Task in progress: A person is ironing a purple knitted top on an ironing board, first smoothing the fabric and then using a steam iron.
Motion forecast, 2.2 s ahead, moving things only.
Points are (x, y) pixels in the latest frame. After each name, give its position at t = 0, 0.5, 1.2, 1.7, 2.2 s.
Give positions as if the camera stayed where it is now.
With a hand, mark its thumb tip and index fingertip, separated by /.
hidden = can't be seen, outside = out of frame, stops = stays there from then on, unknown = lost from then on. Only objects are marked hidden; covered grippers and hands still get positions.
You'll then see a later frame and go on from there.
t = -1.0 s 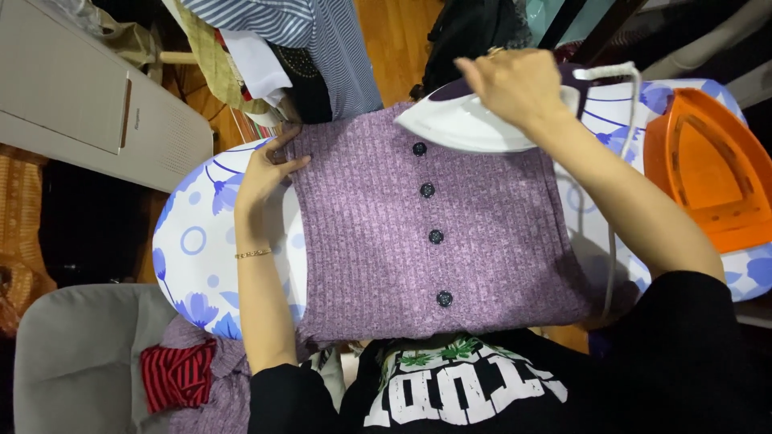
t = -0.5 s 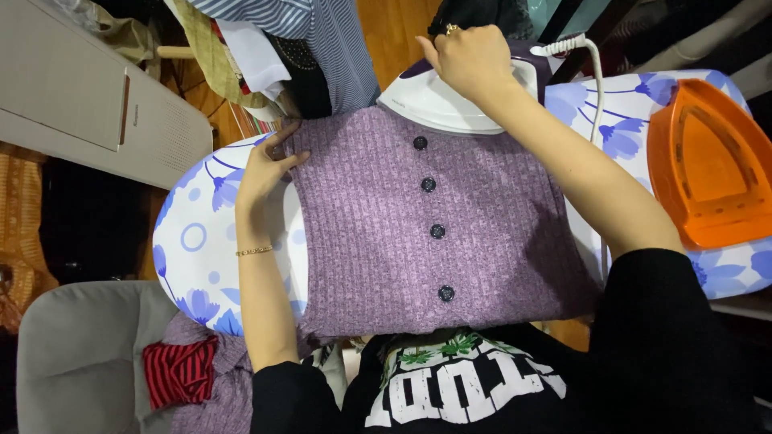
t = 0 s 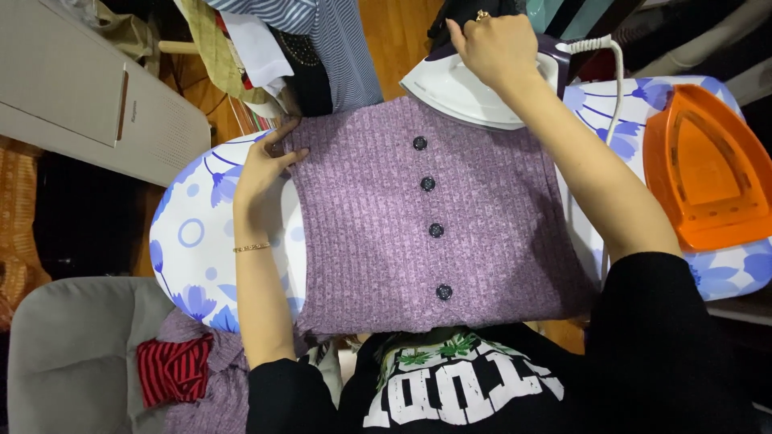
white and purple steam iron: (486, 84) (498, 82) (530, 101) (532, 125) (531, 138)
right hand: (447, 24)/(478, 42) (460, 26)/(492, 44) (492, 64)/(528, 82) (495, 95)/(527, 111) (500, 110)/(523, 122)

